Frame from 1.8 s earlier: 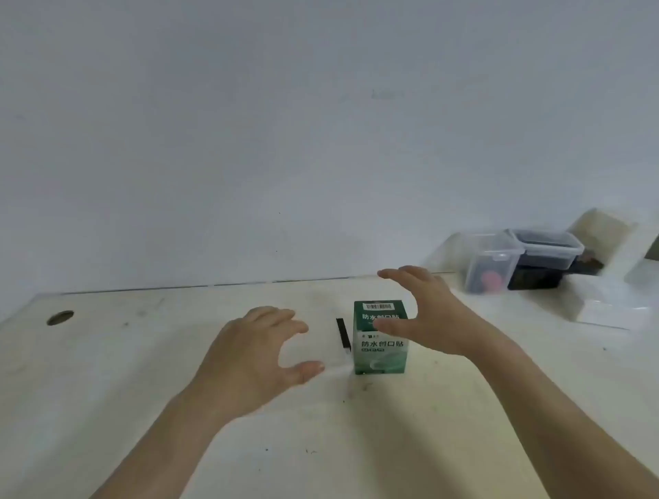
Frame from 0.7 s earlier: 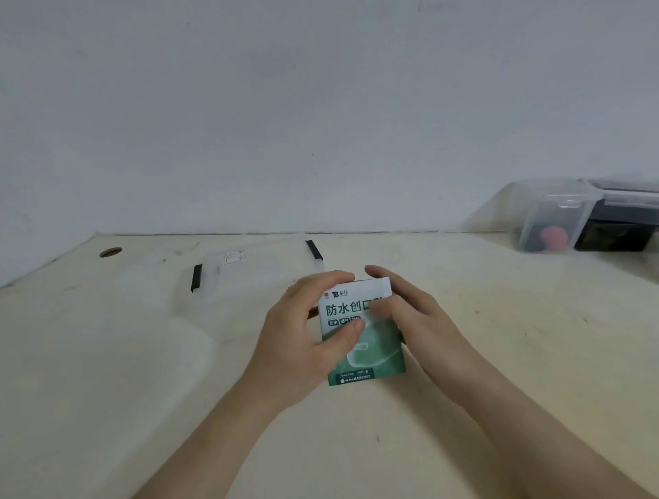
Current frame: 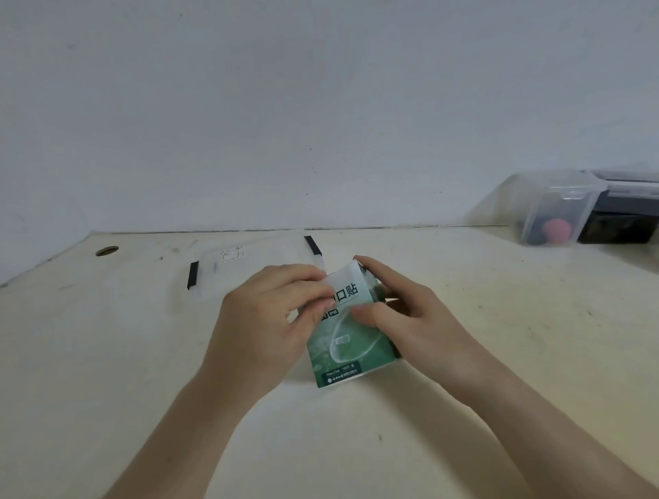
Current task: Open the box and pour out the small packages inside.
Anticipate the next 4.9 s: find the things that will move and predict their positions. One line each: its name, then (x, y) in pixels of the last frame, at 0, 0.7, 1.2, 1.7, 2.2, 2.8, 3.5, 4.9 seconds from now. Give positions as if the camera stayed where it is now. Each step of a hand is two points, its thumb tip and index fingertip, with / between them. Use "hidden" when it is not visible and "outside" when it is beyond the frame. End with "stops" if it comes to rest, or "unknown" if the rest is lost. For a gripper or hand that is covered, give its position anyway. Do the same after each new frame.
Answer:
green and white bandage carton: (350, 327) (354, 327) (347, 325) (351, 333) (351, 328) (360, 320) (341, 335) (358, 347)
left hand: (330, 295)/(332, 289) (330, 297)/(333, 294) (315, 297)/(316, 302) (338, 307)/(339, 275) (308, 283)/(319, 264) (327, 295)/(325, 307) (317, 297)/(314, 300) (369, 365)/(358, 274)
right hand: (352, 304)/(348, 257) (351, 296)/(345, 267) (340, 308)/(344, 261) (371, 313)/(342, 270) (361, 301)/(340, 274) (351, 295)/(357, 248) (332, 327)/(336, 281) (352, 284)/(357, 302)

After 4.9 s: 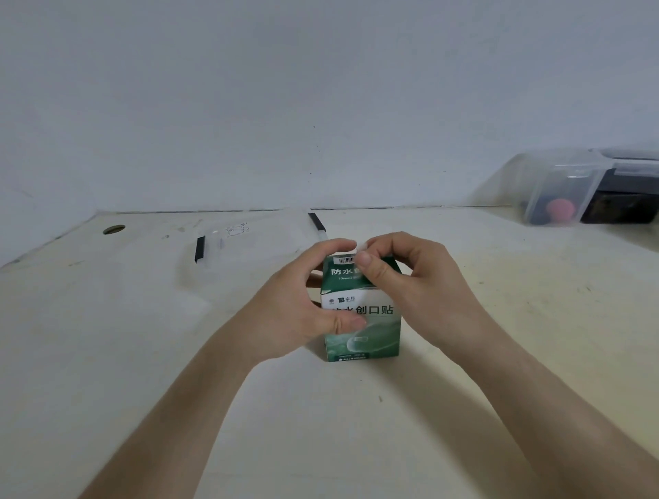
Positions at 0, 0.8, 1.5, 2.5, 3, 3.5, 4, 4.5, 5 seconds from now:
green and white bandage carton: (361, 312) (349, 320) (348, 298) (347, 299) (359, 309) (366, 269) (380, 283) (391, 280) (382, 268)
bunch of small white bandage packets: hidden hidden hidden (345, 273) (359, 279) (365, 272) (380, 286) (392, 289) (368, 275)
left hand: (371, 329)/(362, 245) (341, 242)/(337, 242) (306, 234)/(275, 218) (288, 269)/(312, 226) (348, 269)/(327, 255) (367, 308)/(356, 240) (359, 322)/(359, 249) (372, 317)/(383, 234) (352, 270)/(347, 268)
right hand: (356, 253)/(360, 271) (353, 312)/(359, 221) (360, 309)/(361, 242) (389, 265)/(376, 242) (356, 324)/(361, 245) (359, 307)/(376, 226) (385, 330)/(381, 244) (406, 252)/(379, 264) (394, 244)/(385, 250)

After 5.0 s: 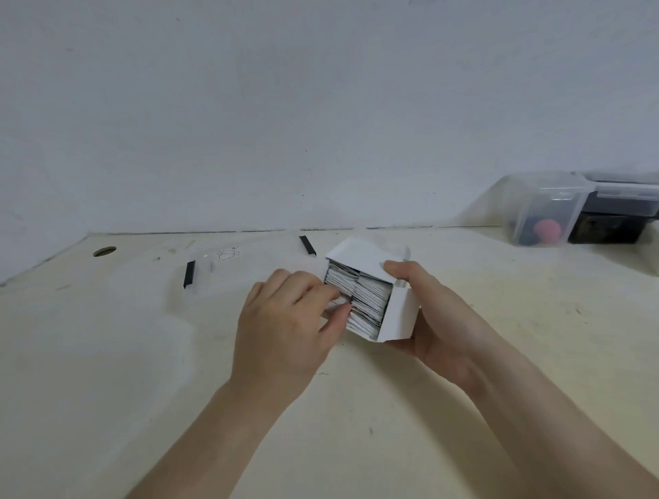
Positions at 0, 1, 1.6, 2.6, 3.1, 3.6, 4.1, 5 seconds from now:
green and white bandage carton: (371, 293) (377, 293) (394, 286) (414, 271) (401, 278) (416, 267) (419, 270) (436, 261)
bunch of small white bandage packets: (357, 300) (364, 302) (373, 290) (398, 282) (384, 286) (390, 295) (384, 300) (354, 373)
left hand: (340, 297)/(335, 295) (331, 298)/(339, 291) (321, 298)/(335, 292) (349, 285)/(377, 271) (338, 281)/(355, 279) (391, 326)/(388, 288) (387, 322)/(370, 273) (355, 313)/(353, 283)
right hand: (381, 271)/(375, 274) (386, 265)/(376, 275) (407, 259)/(394, 275) (422, 248)/(435, 257) (413, 258)/(399, 272) (425, 247)/(433, 257) (427, 251)/(429, 261) (451, 245)/(441, 258)

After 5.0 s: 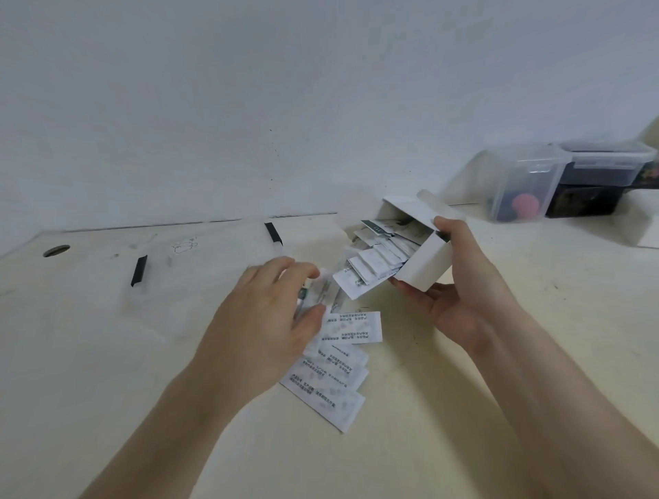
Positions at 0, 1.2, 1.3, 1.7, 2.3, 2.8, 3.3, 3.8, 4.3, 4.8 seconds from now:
green and white bandage carton: (410, 242) (368, 249) (361, 252) (389, 245) (356, 255) (383, 251) (390, 246) (400, 236) (367, 260) (371, 250)
left hand: (322, 304)/(320, 270) (326, 286)/(329, 260) (330, 293)/(336, 276) (288, 267)/(298, 265) (315, 282)/(321, 246) (301, 277)/(318, 273) (355, 336)/(330, 282) (281, 318)/(321, 271) (318, 292)/(327, 259) (349, 315)/(338, 256)
right hand: (424, 223)/(415, 238) (374, 229)/(377, 239) (366, 233)/(365, 242) (403, 224)/(408, 235) (364, 236)/(363, 244) (388, 229)/(388, 242) (399, 230)/(391, 245) (423, 215)/(417, 233) (375, 232)/(362, 250) (377, 228)/(374, 239)

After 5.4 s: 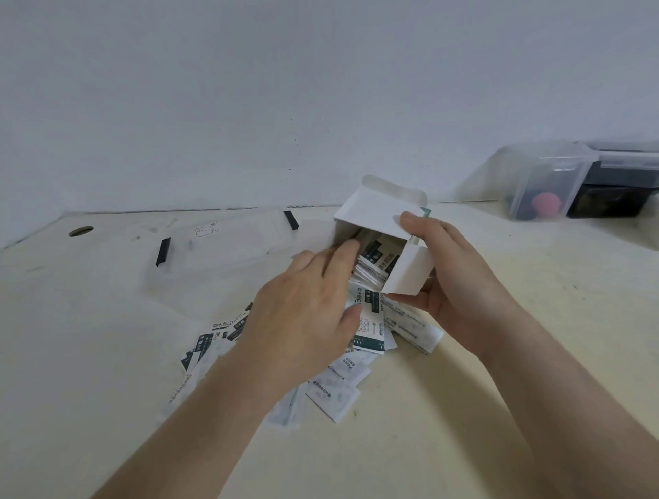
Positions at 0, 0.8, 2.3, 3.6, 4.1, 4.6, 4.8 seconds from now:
green and white bandage carton: (383, 237) (387, 227) (401, 244) (419, 240) (390, 240) (412, 238) (413, 235)
left hand: (362, 304)/(354, 238) (333, 285)/(339, 244) (368, 300)/(359, 279) (340, 277)/(348, 252) (332, 289)/(355, 265) (319, 291)/(350, 271) (310, 312)/(359, 302)
right hand: (400, 217)/(400, 219) (401, 217)/(414, 206) (408, 226)/(431, 217) (427, 216)/(423, 222) (406, 224)/(404, 219) (432, 214)/(424, 223) (435, 214)/(417, 227)

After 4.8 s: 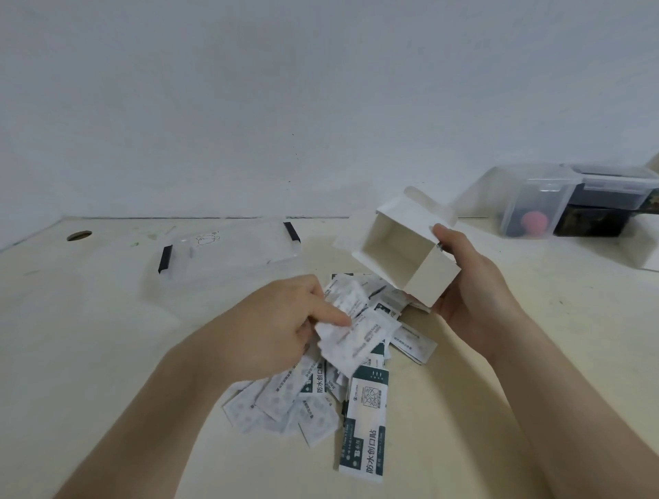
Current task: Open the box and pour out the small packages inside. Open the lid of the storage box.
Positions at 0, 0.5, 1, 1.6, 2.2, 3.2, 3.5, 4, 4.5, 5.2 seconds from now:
green and white bandage carton: (408, 249) (387, 247) (377, 232) (362, 226) stops
clear storage box with black latches: (230, 262) (230, 262) (230, 262) (230, 262) (230, 262) (230, 262) (230, 262) (217, 281) (259, 237) (457, 257)
clear plastic lid with sticker: (230, 243) (230, 243) (230, 243) (230, 243) (230, 243) (230, 243) (238, 255) (92, 167) (161, 279) (191, 288)
bunch of small white bandage packets: (321, 372) (321, 372) (321, 372) (321, 372) (321, 372) (321, 372) (321, 372) (321, 372) (321, 372) (291, 382)
left hand: (308, 321)/(355, 312) (346, 245)/(369, 228) (351, 207)/(348, 200) (202, 226)/(224, 229) (182, 263)/(172, 244) (168, 256)/(185, 265) (172, 253)/(184, 250) (71, 233)/(61, 226) (147, 308)/(169, 299) (390, 369)/(401, 328)
right hand: (429, 230)/(412, 241) (422, 226)/(387, 248) (431, 253)/(423, 236) (418, 250)/(405, 240) (288, 235)/(305, 262) (318, 243)/(315, 241) (314, 248)/(296, 260) (278, 249)/(286, 249) (343, 200)/(335, 213) (523, 229)/(510, 236)

